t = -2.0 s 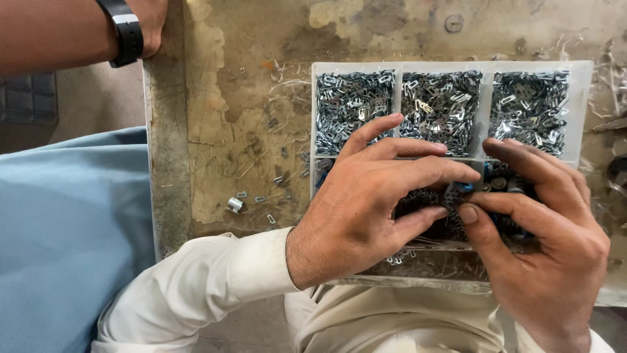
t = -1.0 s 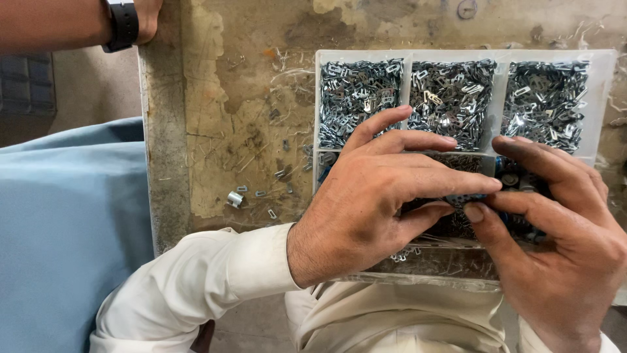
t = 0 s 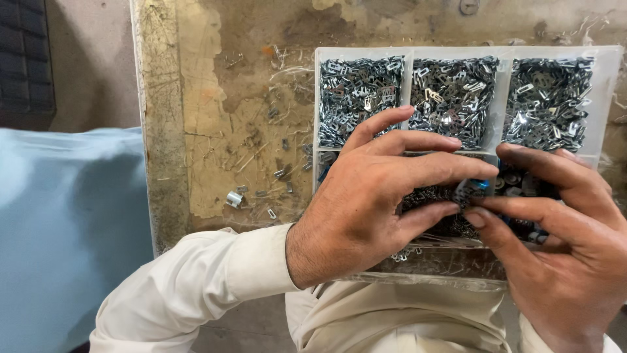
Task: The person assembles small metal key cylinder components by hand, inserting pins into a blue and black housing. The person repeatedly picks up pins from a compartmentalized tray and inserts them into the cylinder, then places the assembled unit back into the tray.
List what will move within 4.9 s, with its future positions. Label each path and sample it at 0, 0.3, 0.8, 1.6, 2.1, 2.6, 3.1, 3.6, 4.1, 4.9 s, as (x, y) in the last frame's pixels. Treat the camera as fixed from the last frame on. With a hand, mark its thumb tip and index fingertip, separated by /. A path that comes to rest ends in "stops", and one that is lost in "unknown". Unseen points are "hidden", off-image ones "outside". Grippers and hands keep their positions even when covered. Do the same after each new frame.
grey lock cylinder with blue cap: (469, 191) (470, 193) (465, 201) (466, 195) (465, 193) (463, 187) (466, 190) (465, 196) (465, 193) (471, 172)
left hand: (452, 218)/(491, 174) (453, 220)/(490, 174) (451, 224)/(493, 182) (456, 226)/(481, 173) (456, 224)/(482, 172) (452, 216)/(483, 166) (457, 220)/(489, 168) (453, 220)/(488, 176) (455, 223)/(481, 170) (457, 200)/(487, 147)
right hand: (472, 211)/(489, 194) (483, 209)/(491, 200) (481, 208)/(493, 202) (484, 199)/(492, 199) (480, 198)/(492, 199) (470, 208)/(487, 188) (479, 205)/(494, 192) (483, 206)/(496, 196) (492, 207)/(503, 199) (497, 206)/(500, 189)

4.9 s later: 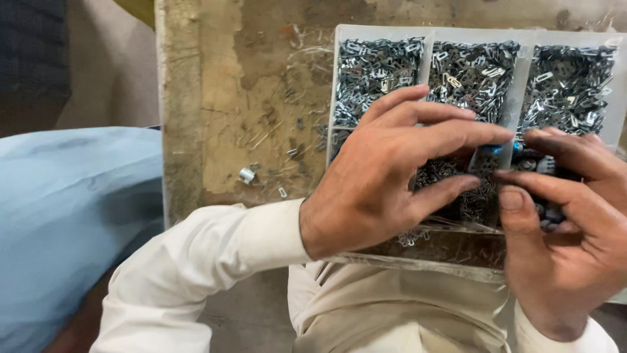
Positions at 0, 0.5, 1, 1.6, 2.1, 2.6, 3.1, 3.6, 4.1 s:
grey lock cylinder with blue cap: (486, 160) (366, 275) (409, 301) (418, 313) (432, 320) (423, 309) (403, 289) (416, 291) (426, 300)
black-headed keys on a ring: hidden hidden outside outside (592, 181) (550, 190) stops
left hand: (470, 188)/(504, 135) (375, 300)/(352, 249) (414, 323)/(408, 281) (421, 337)/(418, 292) (438, 348)/(434, 301) (427, 335)/(425, 291) (410, 314)/(403, 269) (422, 317)/(413, 272) (431, 326)/(425, 277)
right hand: (508, 198)/(512, 182) (341, 267)/(353, 228) (610, 270)/outside outside (585, 203)/(599, 183) (571, 252)/(587, 237) (436, 260)/(444, 241) (433, 294)/(442, 283) (436, 300)/(447, 284)

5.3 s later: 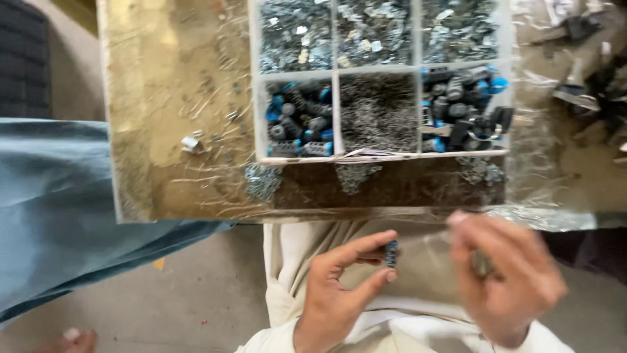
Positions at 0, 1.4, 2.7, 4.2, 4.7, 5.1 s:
grey lock cylinder with blue cap: (391, 253) (385, 248) (293, 235) (296, 230) (318, 232) (343, 241)
left hand: (395, 276)/(393, 234) (390, 271)/(385, 228) (302, 253)/(289, 219) (306, 247)/(294, 211) (324, 253)/(315, 214) (349, 263)/(340, 219)
right hand: (453, 224)/(457, 210) (404, 257)/(406, 235) (312, 212)/(301, 188) (302, 195)/(297, 180) (340, 238)/(339, 219) (354, 248)/(357, 236)

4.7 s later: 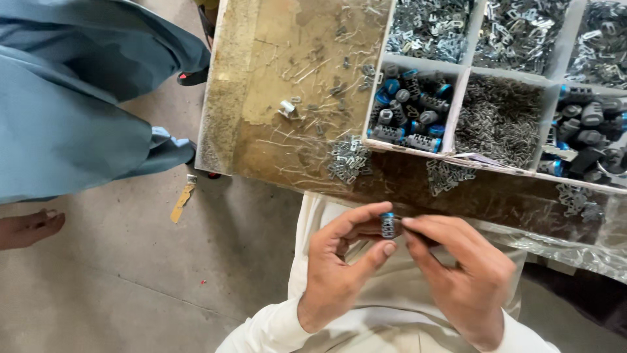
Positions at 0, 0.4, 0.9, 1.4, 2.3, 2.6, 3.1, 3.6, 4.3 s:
grey lock cylinder with blue cap: (388, 226) (415, 241) (411, 239) (411, 239) (417, 242) (419, 241) (425, 245) (427, 250) (354, 217)
left hand: (392, 248)/(387, 207) (416, 264)/(416, 218) (416, 262)/(412, 218) (417, 262)/(412, 219) (422, 264)/(417, 222) (423, 264)/(419, 223) (429, 270)/(426, 226) (431, 272)/(431, 229) (361, 236)/(351, 200)
right hand: (412, 237)/(418, 218) (425, 250)/(432, 238) (449, 226)/(450, 206) (469, 216)/(473, 197) (488, 225)/(496, 207) (473, 221)/(478, 197) (452, 254)/(462, 240) (439, 260)/(446, 247) (387, 211)/(382, 182)

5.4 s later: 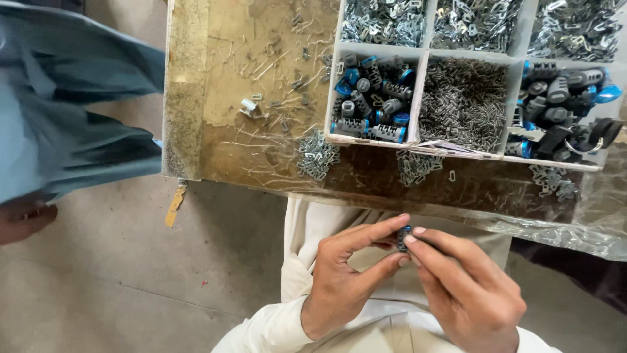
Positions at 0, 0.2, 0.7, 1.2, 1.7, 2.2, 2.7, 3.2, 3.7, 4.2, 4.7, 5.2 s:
grey lock cylinder with blue cap: (404, 238) (399, 237) (401, 233) (403, 237) (412, 242) (420, 243) (408, 266) (408, 260) hidden hidden hidden hidden
black-headed keys on a ring: (570, 138) (570, 138) (570, 138) (570, 138) (570, 138) (570, 138) (570, 138) (473, 257) (430, 291) hidden hidden hidden
grey lock cylinder with blue cap: hidden hidden hidden hidden hidden hidden hidden hidden hidden hidden (447, 202) (490, 89)
small flat metal lock wafer: (452, 176) (452, 176) (433, 206) (417, 233) hidden hidden hidden hidden hidden hidden hidden hidden
left hand: (403, 264)/(403, 216) (404, 261)/(400, 218) (406, 257)/(400, 214) (407, 261)/(402, 216) (414, 265)/(412, 218) (409, 259)/(416, 223) (413, 278)/(410, 252) (409, 276)/(409, 252) (396, 241)/(378, 191) (390, 117)/(392, 97) (434, 229)/(440, 166) (467, 117)/(491, 51)
right hand: (416, 253)/(416, 235) (458, 222)/(463, 198) (451, 220)/(468, 205) (432, 246)/(437, 231) (425, 254)/(428, 241) (432, 249)/(438, 230) (555, 152)/(582, 131) (470, 254)/(463, 239) (399, 291)/(396, 279) (490, 213)/(493, 182) (453, 207)/(466, 183) (470, 131)/(483, 98)

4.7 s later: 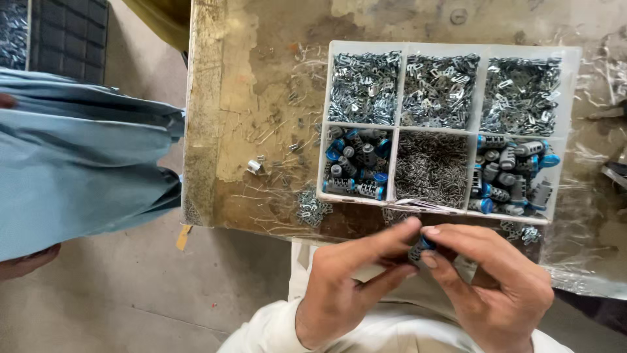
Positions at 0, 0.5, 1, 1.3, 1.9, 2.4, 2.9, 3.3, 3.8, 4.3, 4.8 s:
grey lock cylinder with blue cap: (421, 248) (452, 156) (438, 154) (434, 154) stops
left hand: (409, 274)/(412, 220) (429, 185)/(446, 132) (428, 177)/(447, 133) (424, 181)/(441, 139) (419, 184)/(443, 143) (425, 182)/(445, 137) (419, 184)/(445, 141) (426, 182)/(443, 129) (425, 177)/(444, 131) (424, 175)/(443, 125) (424, 182)/(440, 135)
right hand: (429, 250)/(440, 229) (441, 184)/(450, 158) (449, 178)/(453, 153) (452, 174)/(465, 155) (444, 171)/(460, 160) (450, 174)/(465, 159) (441, 177)/(456, 167) (454, 184)/(459, 171) (449, 179)/(463, 161) (441, 176)/(457, 160) (450, 174)/(462, 169)

